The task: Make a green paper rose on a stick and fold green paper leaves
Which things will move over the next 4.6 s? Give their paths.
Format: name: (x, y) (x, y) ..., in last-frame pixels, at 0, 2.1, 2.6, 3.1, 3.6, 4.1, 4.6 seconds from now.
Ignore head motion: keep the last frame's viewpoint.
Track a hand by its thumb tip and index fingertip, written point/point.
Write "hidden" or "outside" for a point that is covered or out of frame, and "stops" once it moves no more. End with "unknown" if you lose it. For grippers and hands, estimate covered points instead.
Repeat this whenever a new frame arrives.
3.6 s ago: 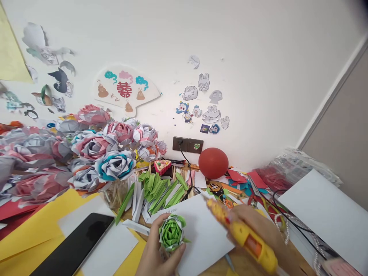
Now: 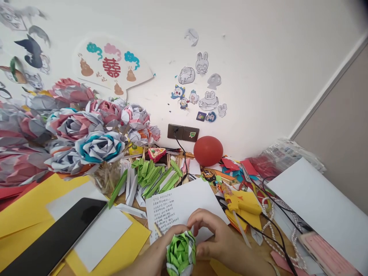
green and white paper rose: (181, 254) hidden (167, 224) (170, 230) (174, 237) (175, 244) (178, 246)
thin wooden stick: (159, 231) hidden (191, 217) (189, 218) (191, 222) (191, 233) (190, 232)

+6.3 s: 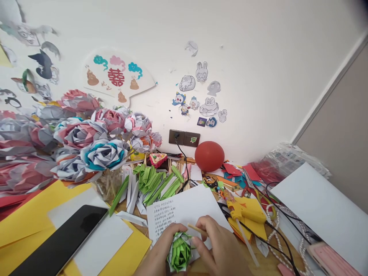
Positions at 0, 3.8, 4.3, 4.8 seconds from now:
thin wooden stick: (199, 231) (191, 240) (193, 241) (201, 234)
right hand: (196, 235)/(197, 235) (195, 240)/(190, 241) (195, 240)/(191, 243) (197, 235)/(190, 232)

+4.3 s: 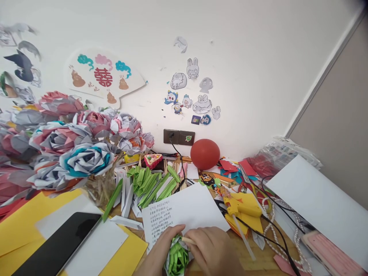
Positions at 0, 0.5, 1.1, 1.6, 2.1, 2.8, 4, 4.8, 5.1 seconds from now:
green and white paper rose: (177, 257) (176, 253) (173, 249) (175, 252) (187, 257) (187, 273) (176, 247) (177, 255) (177, 254)
thin wooden stick: (189, 242) (197, 234) (202, 226) (200, 228) (203, 225) (197, 237) (203, 224) (198, 232) (201, 231)
left hand: (172, 269)/(181, 228) (174, 266)/(179, 224) (176, 256)/(174, 233) unknown
right hand: (190, 241)/(188, 244) (192, 236)/(186, 233) (187, 233)/(188, 232) (186, 235)/(188, 235) (191, 235)/(188, 233) (186, 259)/(186, 256) (188, 231)/(190, 229) (193, 241)/(189, 242) (193, 242)/(187, 240)

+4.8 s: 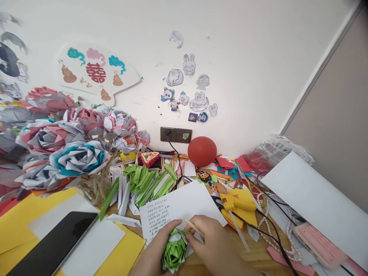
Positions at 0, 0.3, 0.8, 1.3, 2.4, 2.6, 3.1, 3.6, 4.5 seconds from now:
green and white paper rose: (174, 250) (174, 249) (176, 257) (174, 252) (172, 254) (173, 256) (174, 252) (172, 250) (171, 250)
thin wooden stick: (194, 228) (197, 226) (197, 229) (188, 248) (199, 231) stops
left hand: (176, 256)/(180, 226) (178, 256)/(183, 230) (176, 264)/(187, 236) (175, 256)/(180, 231) (178, 270)/(179, 239) (179, 271)/(180, 243) (177, 267)/(181, 233) (178, 265)/(182, 235) (178, 262)/(179, 237)
right hand: (190, 236)/(185, 237) (190, 237)/(184, 236) (191, 238)/(185, 240) (187, 257)/(174, 236) (187, 244)/(189, 241) (187, 251)/(188, 245) (186, 243)/(186, 241) (186, 239)/(185, 242) (185, 237)/(186, 240)

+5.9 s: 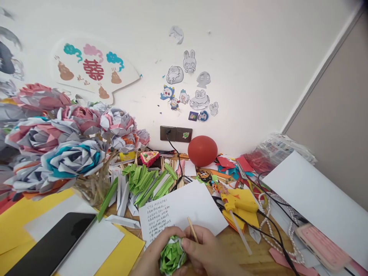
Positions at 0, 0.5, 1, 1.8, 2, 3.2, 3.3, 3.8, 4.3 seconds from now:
green and white paper rose: (173, 256) (171, 250) (169, 243) (169, 242) (171, 245) (172, 249) (172, 249) (172, 252) (173, 254)
thin wooden stick: (195, 235) (196, 233) (193, 226) (187, 229) (185, 231) (180, 233) (180, 232) (182, 233) (183, 235)
right hand: (184, 239)/(184, 243) (185, 238)/(184, 240) (193, 233)/(182, 216) (190, 227)/(181, 223) (188, 233)/(182, 235) (190, 239)/(181, 236) (191, 240)/(181, 233) (181, 233)/(186, 236) (183, 235)/(184, 234)

